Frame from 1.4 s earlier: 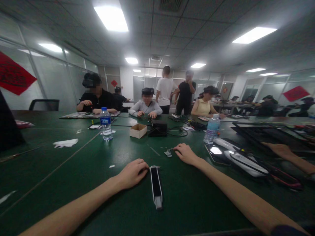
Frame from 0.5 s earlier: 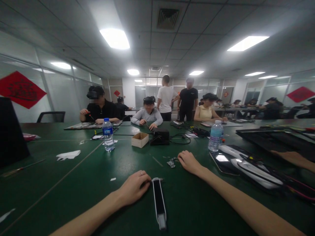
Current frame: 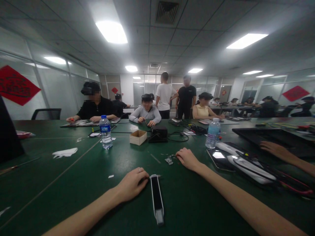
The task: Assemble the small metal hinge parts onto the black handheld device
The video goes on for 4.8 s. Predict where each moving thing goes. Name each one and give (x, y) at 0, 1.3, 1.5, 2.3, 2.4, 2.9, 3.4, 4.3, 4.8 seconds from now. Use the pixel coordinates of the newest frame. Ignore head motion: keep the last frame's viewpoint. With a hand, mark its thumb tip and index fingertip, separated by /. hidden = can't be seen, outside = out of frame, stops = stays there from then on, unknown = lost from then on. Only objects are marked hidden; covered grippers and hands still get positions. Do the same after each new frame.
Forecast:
right hand: (178, 156)/(176, 157) (176, 158)/(175, 159) (172, 156)/(172, 158) (155, 185)/(152, 186) (155, 185)/(152, 186) (161, 172)/(160, 174) (163, 178)/(161, 179) (162, 178)/(160, 179) (168, 164)/(164, 160)

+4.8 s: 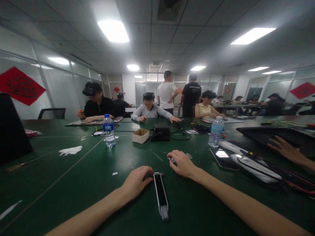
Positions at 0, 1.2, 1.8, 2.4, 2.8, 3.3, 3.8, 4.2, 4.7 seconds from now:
angled metal hinge bracket: (172, 160) hidden hidden hidden hidden (188, 156) stops
left hand: (151, 180)/(153, 175) (151, 180)/(153, 175) (151, 180)/(153, 175) (151, 180)/(153, 173) (151, 180)/(153, 172) (153, 183)/(156, 180) (156, 184)/(158, 181) (156, 185)/(157, 182) (147, 175)/(149, 174)
right hand: (171, 162)/(167, 158) (188, 150)/(189, 153) (179, 154)/(176, 155) (180, 158)/(181, 158) (184, 150)/(181, 149) (159, 183)/(159, 185) (156, 183)/(162, 182) (157, 184)/(160, 181) (165, 171)/(165, 172)

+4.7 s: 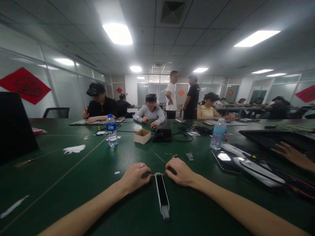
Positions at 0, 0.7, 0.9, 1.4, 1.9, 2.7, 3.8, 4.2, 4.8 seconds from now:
left hand: (149, 175)/(150, 174) (150, 177)/(151, 176) (150, 177)/(152, 177) (152, 176)/(153, 176) (153, 177)/(155, 177) (152, 175)/(155, 174) (153, 176)/(155, 174) (152, 175)/(155, 172) (155, 179)/(157, 175)
right hand: (167, 171)/(167, 172) (166, 175)/(166, 177) (167, 175)/(166, 177) (167, 175)/(166, 177) (166, 175)/(165, 177) (167, 176)/(165, 177) (186, 162)/(183, 162) (187, 162)/(187, 164) (163, 173)/(162, 172)

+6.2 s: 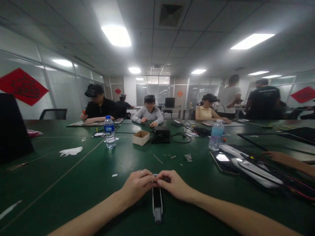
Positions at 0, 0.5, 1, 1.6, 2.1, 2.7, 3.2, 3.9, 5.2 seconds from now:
left hand: (156, 181)/(157, 180) (154, 180)/(158, 177) (154, 181)/(159, 178) (151, 180)/(157, 179) (147, 175)/(151, 175) (145, 178)/(148, 177) (147, 179)/(150, 177) (148, 178)/(150, 176) (152, 175)/(150, 177)
right hand: (155, 182)/(154, 184) (155, 182)/(154, 182) (154, 182)/(154, 182) (155, 182)/(154, 184) (163, 174)/(161, 176) (164, 178)/(162, 178) stops

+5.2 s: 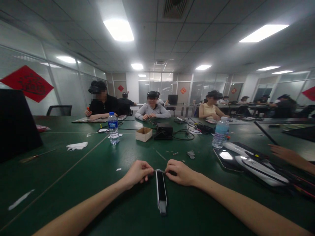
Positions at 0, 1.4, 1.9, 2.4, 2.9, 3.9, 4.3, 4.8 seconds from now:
angled metal hinge bracket: (191, 155) (191, 155) (191, 155) (191, 155) (191, 154) (149, 169) (148, 175) (150, 178)
left hand: (156, 170)/(153, 172) (154, 175)/(154, 174) (154, 174)/(155, 174) (155, 171)/(156, 174) (155, 175)/(155, 175) (148, 162)/(150, 168) (148, 168)/(149, 173) (150, 171)/(152, 170)
right hand: (167, 174)/(165, 175) (167, 174)/(166, 175) (167, 173)/(166, 174) (179, 153)/(180, 152) (194, 150)/(194, 151) (167, 169)/(167, 169) (167, 174)/(167, 176) (167, 175)/(167, 178)

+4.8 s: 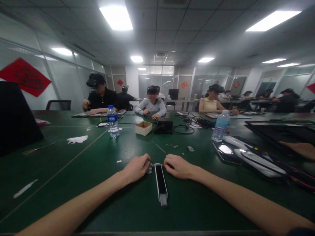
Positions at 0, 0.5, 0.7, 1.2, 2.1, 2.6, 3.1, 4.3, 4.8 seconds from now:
flat metal hinge plate: (190, 149) hidden hidden hidden (167, 164) (167, 167) stops
left hand: (149, 162)/(150, 162) (150, 165)/(150, 166) (151, 167)/(152, 168) stops
right hand: (166, 166)/(166, 169) (184, 145)/(185, 144) (191, 148)/(192, 147) (190, 146)/(191, 146) (164, 167)/(163, 165) (163, 169)/(162, 166) (177, 148)/(175, 145) (167, 163)/(165, 162) (167, 164)/(163, 164)

